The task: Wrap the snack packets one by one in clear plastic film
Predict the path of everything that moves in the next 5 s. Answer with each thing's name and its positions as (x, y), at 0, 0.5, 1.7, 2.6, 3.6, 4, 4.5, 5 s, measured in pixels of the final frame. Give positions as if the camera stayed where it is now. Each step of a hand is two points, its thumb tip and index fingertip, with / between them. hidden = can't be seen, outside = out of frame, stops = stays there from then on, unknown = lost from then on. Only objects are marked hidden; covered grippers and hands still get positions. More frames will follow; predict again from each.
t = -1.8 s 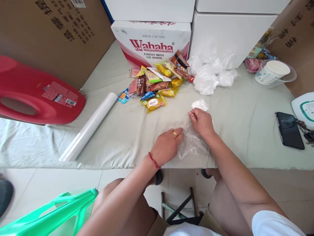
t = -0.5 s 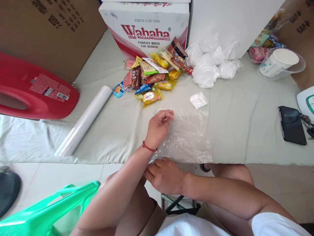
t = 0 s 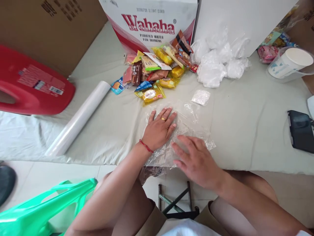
clear plastic film sheet: (182, 134) (185, 136) (189, 137) (187, 136) (183, 141) (187, 134) (185, 137) (186, 138)
small folded plastic film: (201, 98) (201, 98) (233, 58) hidden hidden hidden hidden hidden
brown cocoa snack packet: (136, 73) (136, 73) (136, 73) (136, 73) (136, 76) (180, 73) (178, 125) (183, 122)
left hand: (175, 125)/(177, 114) (181, 126)/(182, 113) (177, 115)/(179, 105) (176, 112)/(176, 102) (175, 111)/(177, 104) (175, 112)/(177, 102) (170, 109)/(176, 101) (166, 112)/(176, 102)
right hand: (178, 159)/(172, 147) (222, 148)/(212, 144) (230, 61)/(231, 62) (177, 82)/(176, 82) (130, 72)/(132, 74) (174, 72)/(174, 63) (174, 129)/(171, 115) (180, 129)/(177, 116)

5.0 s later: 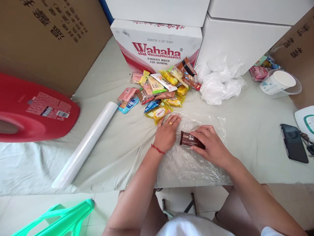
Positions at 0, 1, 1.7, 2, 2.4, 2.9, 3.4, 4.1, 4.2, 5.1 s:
clear plastic film sheet: (195, 154) (195, 148) (197, 144) (197, 145) (197, 147) (197, 151) (195, 150) (194, 148) stops
red-edged snack packet: (145, 96) (145, 96) (145, 96) (145, 96) (145, 96) (145, 96) (145, 96) (145, 96) (145, 96) (206, 119)
yellow cake packet: (160, 113) (160, 113) (160, 113) (160, 113) (160, 113) (160, 113) (152, 119) (165, 79) (161, 78) (157, 106)
dark blue snack packet: (153, 106) (153, 106) (153, 106) (153, 106) (153, 106) (153, 106) (149, 114) (171, 71) (166, 70) (168, 88)
left hand: (173, 129)/(182, 118) (178, 126)/(177, 117) (178, 126)/(177, 116) (179, 126)/(178, 117) (179, 127)/(177, 117) (179, 127)/(178, 118) (178, 128)/(176, 125) unknown
right hand: (190, 147)/(187, 134) (193, 106)/(190, 107) unknown

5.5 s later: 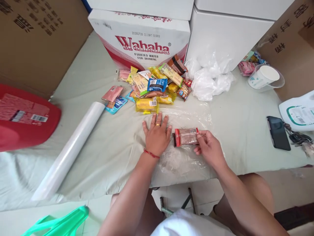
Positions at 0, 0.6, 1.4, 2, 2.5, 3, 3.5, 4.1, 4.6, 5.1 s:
clear plastic film sheet: (186, 144) (187, 144) (185, 135) (181, 132) (183, 131) (180, 132) (184, 131) (187, 133) (182, 135) (185, 134)
red-edged snack packet: (187, 136) (183, 140) (186, 139) (183, 136) (185, 138) (183, 142) (182, 142) (184, 144) stops
left hand: (170, 126)/(168, 116) (169, 126)/(168, 116) (169, 127)/(167, 117) (161, 139)/(164, 129) (171, 152)/(169, 133) (160, 132)/(158, 139) unknown
right hand: (197, 134)/(197, 136) (187, 145)/(178, 132) (203, 152)/(195, 150) (187, 133)/(185, 128) (188, 137)/(185, 131) (186, 141)/(184, 138) (185, 139)/(184, 140) stops

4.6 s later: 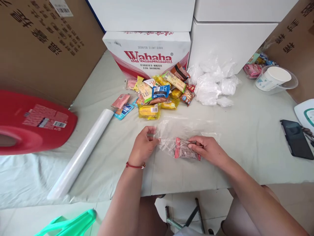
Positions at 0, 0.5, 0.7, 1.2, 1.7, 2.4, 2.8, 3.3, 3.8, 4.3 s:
left hand: (160, 137)/(156, 129) (162, 152)/(168, 144) (162, 152)/(166, 147) (163, 151)/(164, 144) (157, 150)/(159, 152) (186, 158)/(198, 153) (186, 151)/(194, 148) (183, 152)/(191, 154) (183, 150)/(191, 146) (183, 154)/(189, 157)
right hand: (189, 144)/(186, 145) (188, 144)/(186, 145) (189, 144)/(187, 145) (188, 144)/(187, 145) (189, 144)/(187, 145) (189, 146)/(187, 147) (207, 135)/(204, 133) (190, 128)/(187, 117) (187, 130)/(186, 127) (196, 155)/(181, 145)

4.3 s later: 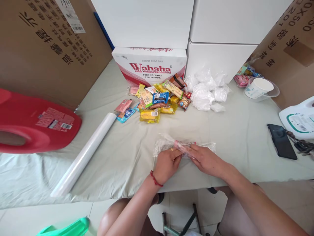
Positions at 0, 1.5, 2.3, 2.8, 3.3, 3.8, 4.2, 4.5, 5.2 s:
clear plastic film sheet: (183, 146) (195, 152) (185, 145) (185, 143) (182, 144) (189, 142) (180, 145) (202, 134) hidden
brown cocoa snack packet: hidden hidden hidden hidden (182, 142) (189, 144) (180, 146) (202, 134) hidden
red-edged snack packet: (185, 147) (188, 143) (185, 143) (183, 141) (186, 136) (190, 131) (180, 136) (200, 125) hidden
left hand: (180, 155)/(185, 158) (188, 155)/(195, 147) (176, 156)/(184, 144) (186, 145)/(182, 143) (187, 159)/(197, 161) (175, 138)/(180, 136) (184, 141)/(181, 135) (183, 142)/(181, 138) (177, 150)/(176, 149)
right hand: (192, 156)/(178, 146) (209, 141)/(209, 142) (191, 138)/(188, 137) (195, 139)/(188, 139) (197, 146)/(196, 150) (196, 145)/(199, 145) (185, 152)/(185, 141) (208, 138)/(210, 133) unknown

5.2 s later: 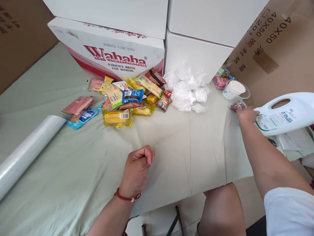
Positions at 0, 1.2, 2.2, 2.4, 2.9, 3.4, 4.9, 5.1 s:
small folded plastic film: (198, 108) (171, 145) (163, 146) (163, 144) (153, 139) (154, 146) (168, 140) (167, 144)
left hand: (152, 164)/(150, 162) (170, 147)/(170, 150) (159, 143)/(156, 148) (157, 140)/(153, 145) (140, 133)/(136, 139) (137, 132)/(135, 140) (167, 147)/(166, 146) (164, 144)/(165, 147)

